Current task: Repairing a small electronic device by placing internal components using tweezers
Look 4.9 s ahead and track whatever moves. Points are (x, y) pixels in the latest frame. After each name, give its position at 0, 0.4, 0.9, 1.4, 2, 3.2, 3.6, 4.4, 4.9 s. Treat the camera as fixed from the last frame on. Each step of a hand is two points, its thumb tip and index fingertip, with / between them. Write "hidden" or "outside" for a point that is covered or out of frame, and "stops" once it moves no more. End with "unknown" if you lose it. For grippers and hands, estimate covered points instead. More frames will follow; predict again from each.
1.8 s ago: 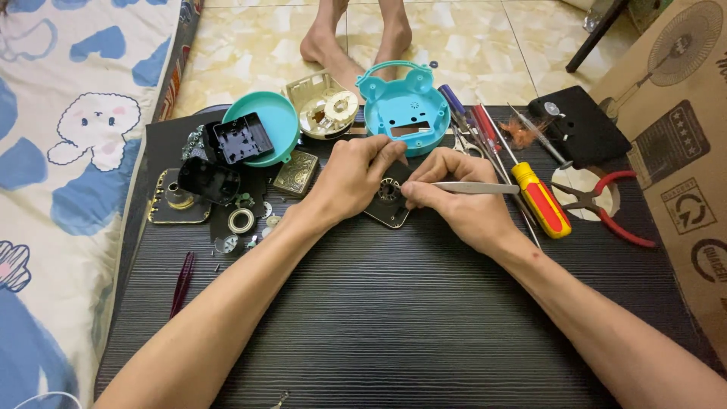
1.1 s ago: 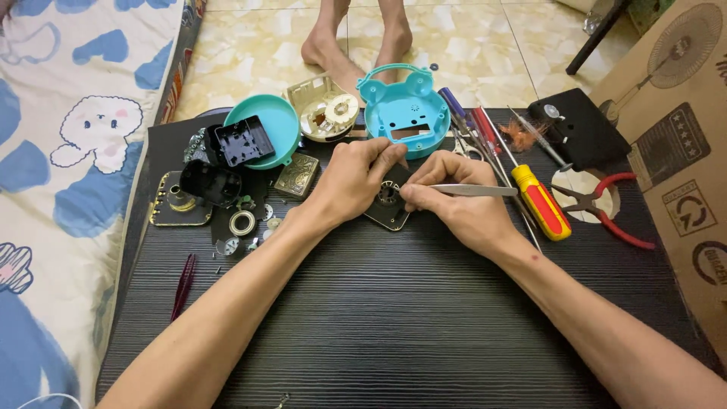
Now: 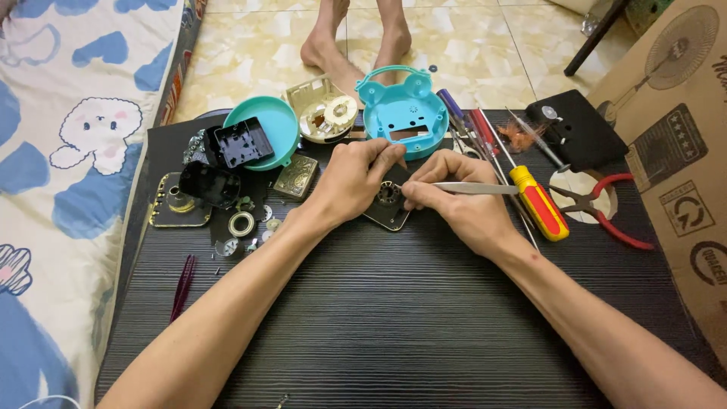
black square plate with round gear hub: (390, 195) (389, 196) (390, 197) (390, 197) (390, 197) (390, 197) (389, 197) (404, 172) (408, 176)
silver metal tweezers: (461, 187) (461, 188) (462, 188) (461, 188) (461, 188) (464, 184) (463, 187) (482, 179) (468, 191)
left hand: (397, 149)/(396, 171) (400, 148)/(395, 172) (398, 148)/(394, 172) (399, 149)/(397, 172) (398, 150)/(395, 172) (399, 151)/(396, 173) (398, 150)/(396, 172) (398, 162)/(398, 138) (401, 170)/(404, 150)
right hand: (404, 194)/(418, 199) (405, 194)/(417, 200) (406, 194)/(419, 200) (405, 195)/(419, 202) (408, 195)/(420, 201) (407, 189)/(420, 195) (406, 193)/(420, 198) (424, 158)/(441, 165) (410, 174)/(430, 181)

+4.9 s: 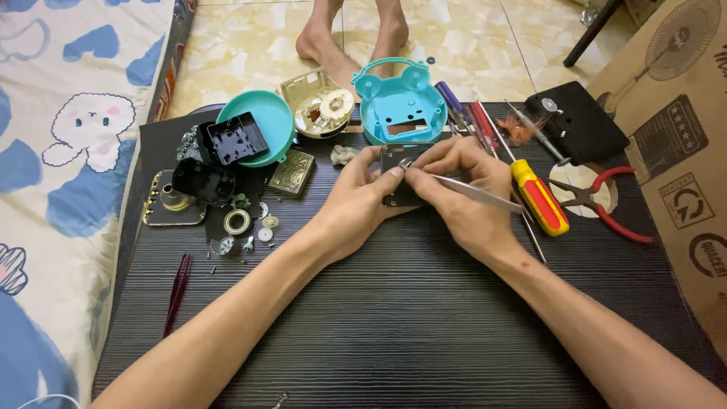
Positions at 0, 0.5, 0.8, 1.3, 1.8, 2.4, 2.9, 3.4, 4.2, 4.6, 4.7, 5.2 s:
left hand: (399, 168)/(402, 148) (397, 169)/(404, 153) (395, 166)/(409, 154) (390, 166)/(404, 157) stops

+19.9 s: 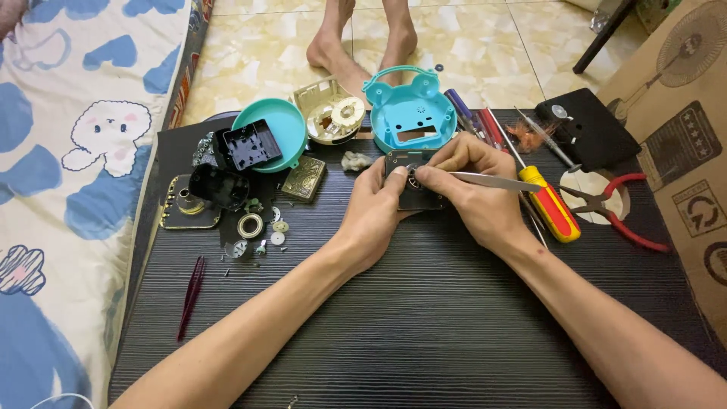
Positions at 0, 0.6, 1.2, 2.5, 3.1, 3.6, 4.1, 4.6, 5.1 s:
black square plate with round gear hub: (413, 180) (412, 178) (413, 178) (403, 172) stops
left hand: (400, 168)/(414, 162) (399, 169)/(412, 160) (401, 168)/(414, 160) (417, 184)/(407, 164) (420, 183)/(423, 160) (432, 175)/(424, 157) (428, 171)/(420, 138) (429, 169)/(420, 146) (430, 170)/(425, 152)
right hand: (418, 173)/(438, 181) (413, 175)/(432, 182) (413, 178)/(433, 183) (430, 178)/(442, 159) (423, 175)/(450, 171) (428, 167)/(448, 170) (423, 163)/(440, 166) stops

